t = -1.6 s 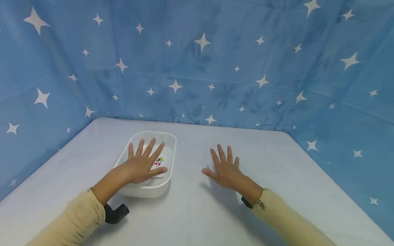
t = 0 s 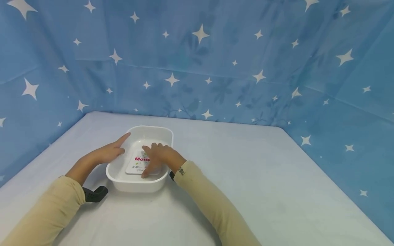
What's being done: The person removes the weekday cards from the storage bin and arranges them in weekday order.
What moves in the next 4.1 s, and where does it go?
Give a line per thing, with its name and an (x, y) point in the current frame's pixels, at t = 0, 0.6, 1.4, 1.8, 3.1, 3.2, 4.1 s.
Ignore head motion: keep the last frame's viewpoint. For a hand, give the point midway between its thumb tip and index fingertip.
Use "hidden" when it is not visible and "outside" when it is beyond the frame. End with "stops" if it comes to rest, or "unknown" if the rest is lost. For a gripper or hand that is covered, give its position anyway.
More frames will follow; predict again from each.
Monday flashcard: (143, 163) (145, 160) (143, 157) (162, 126) (189, 148) (188, 149) (188, 151)
right hand: (144, 161) (146, 159) (142, 154) (163, 128) (189, 149) (188, 150) (189, 153)

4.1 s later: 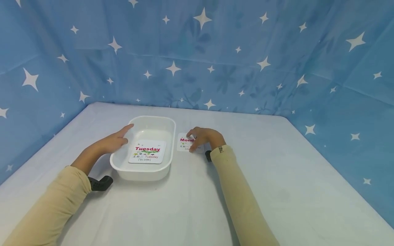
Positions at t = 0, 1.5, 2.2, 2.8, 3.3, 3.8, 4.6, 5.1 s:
Tuesday flashcard: (147, 152) (147, 152) (147, 152) (147, 151) (145, 150) (145, 148) (153, 137) (186, 131)
right hand: (191, 144) (176, 119) (151, 132) (152, 149) (150, 147) (150, 147) (162, 137) (196, 133)

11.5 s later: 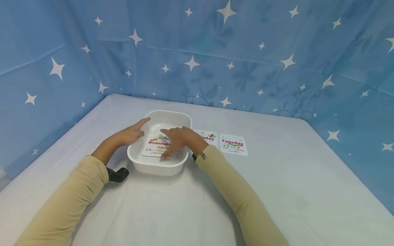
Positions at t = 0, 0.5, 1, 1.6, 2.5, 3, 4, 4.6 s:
Wednesday flashcard: (160, 146) (157, 149) (158, 152) (162, 146) (162, 145) (161, 139) (175, 120) (232, 124)
right hand: (163, 143) (164, 142) (164, 147) (164, 146) (165, 143) (163, 139) (178, 123) (233, 127)

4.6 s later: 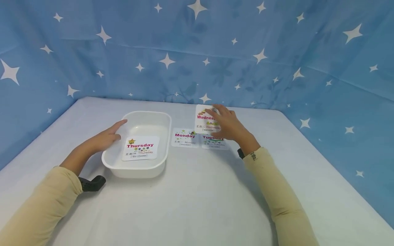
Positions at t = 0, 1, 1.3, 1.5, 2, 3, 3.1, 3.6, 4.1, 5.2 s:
Wednesday flashcard: (210, 120) (244, 140) (245, 141) (245, 142) (245, 143) (246, 145) (246, 145) (245, 146) (244, 146) (241, 142)
right hand: (211, 123) (247, 141) (247, 144) (247, 146) (247, 148) (248, 150) (248, 150) (248, 151) (244, 143) (146, 149)

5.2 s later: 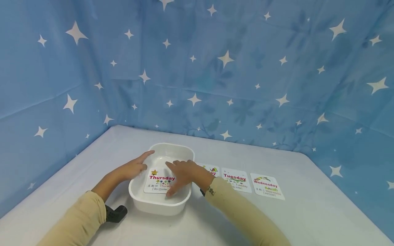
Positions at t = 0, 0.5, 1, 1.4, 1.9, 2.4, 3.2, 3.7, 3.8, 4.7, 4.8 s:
Thursday flashcard: (162, 181) (160, 179) (160, 175) (161, 173) (191, 151) (212, 179) (204, 194) stops
right hand: (169, 177) (167, 178) (167, 177) (166, 174) (198, 156) (219, 181) (210, 202) stops

